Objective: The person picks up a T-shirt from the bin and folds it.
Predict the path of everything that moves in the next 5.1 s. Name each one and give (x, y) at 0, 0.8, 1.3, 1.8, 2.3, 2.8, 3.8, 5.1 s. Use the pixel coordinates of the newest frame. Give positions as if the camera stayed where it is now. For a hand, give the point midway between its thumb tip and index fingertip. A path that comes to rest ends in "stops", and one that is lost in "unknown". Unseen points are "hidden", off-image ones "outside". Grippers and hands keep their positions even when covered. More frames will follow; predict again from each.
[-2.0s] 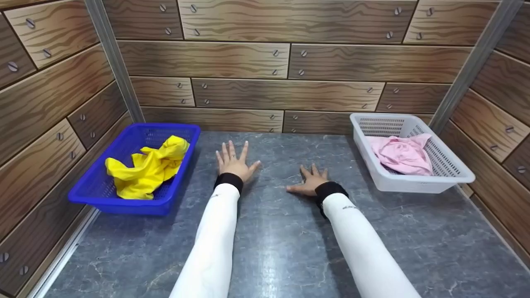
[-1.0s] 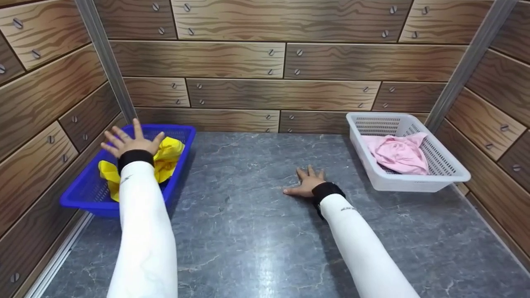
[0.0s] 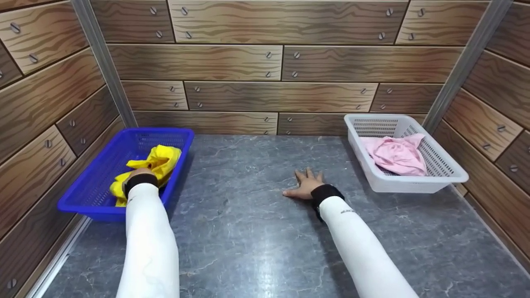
yellow T-shirt: (158, 151) (172, 106) (249, 122) (276, 161) (283, 181) (282, 184) (273, 177) (281, 172)

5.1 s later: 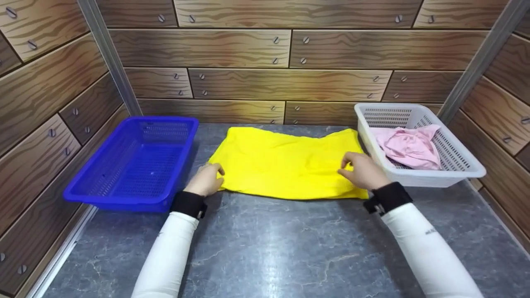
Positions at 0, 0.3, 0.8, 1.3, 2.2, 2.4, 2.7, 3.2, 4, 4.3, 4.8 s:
yellow T-shirt: (287, 165) (287, 164) (286, 166) (289, 190) (291, 180) (291, 181) (289, 180) (290, 182) (284, 186) (284, 187) (285, 192)
left hand: (231, 182) (236, 184) (230, 191) (220, 225) (224, 192) (222, 182) (210, 190) (212, 202) (213, 213) (215, 196) (229, 201)
right hand: (348, 175) (343, 167) (352, 164) (373, 234) (385, 185) (383, 167) (377, 195) (389, 214) (343, 170) (349, 179) (350, 197)

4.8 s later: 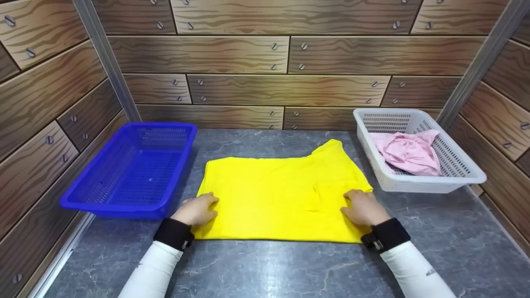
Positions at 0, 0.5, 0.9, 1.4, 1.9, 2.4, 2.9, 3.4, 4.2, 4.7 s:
yellow T-shirt: (283, 198) (284, 200) (283, 199) (283, 205) (283, 209) (285, 204) (285, 211) stops
left hand: (227, 207) (219, 174) (220, 162) (213, 177) (216, 193) (214, 177) (216, 198) (215, 207) (241, 210) (241, 211)
right hand: (349, 203) (351, 171) (348, 170) (357, 190) (351, 170) (356, 149) (371, 204) (368, 226) (339, 220) (330, 224)

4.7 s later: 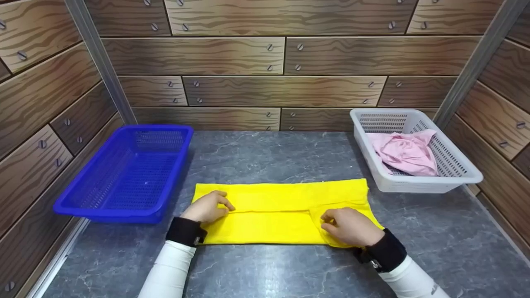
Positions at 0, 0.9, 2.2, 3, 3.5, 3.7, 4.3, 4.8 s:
yellow T-shirt: (283, 213) (277, 195) (287, 193) (287, 193) (287, 187) (287, 188) (287, 202) (289, 201)
left hand: (238, 214) (256, 216) (292, 246) (285, 247) (286, 237) (285, 243) (278, 251) (282, 223)
right hand: (327, 226) (314, 183) (300, 174) (304, 242) (312, 246) (317, 243) (328, 252) (327, 227)

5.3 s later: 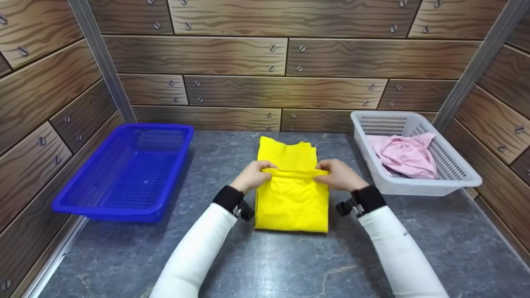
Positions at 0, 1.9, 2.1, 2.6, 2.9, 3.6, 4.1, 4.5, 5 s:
yellow T-shirt: (291, 189) (289, 185) (289, 186) (288, 186) (288, 185) (287, 183) (287, 181) (288, 198) (291, 215)
left hand: (281, 177) (271, 223) (270, 224) (268, 225) (284, 224) (282, 216) (272, 216) (270, 223) (271, 206)
right hand: (321, 181) (334, 224) (333, 225) (331, 232) (312, 219) (310, 221) (319, 214) (329, 227) (327, 210)

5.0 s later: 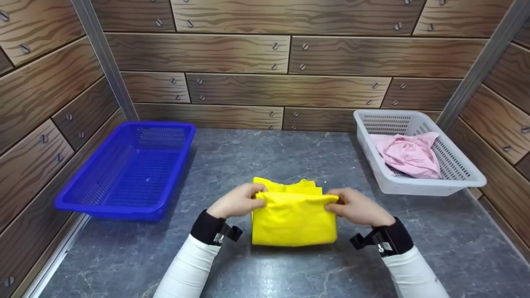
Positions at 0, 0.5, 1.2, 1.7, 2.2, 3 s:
yellow T-shirt: (293, 214) (289, 198) (288, 202) (287, 203) (287, 198) hidden
left hand: (273, 205) (270, 174) (266, 180) (290, 232) (290, 230) unknown
right hand: (330, 210) (319, 177) (323, 186) (301, 233) (305, 230) unknown

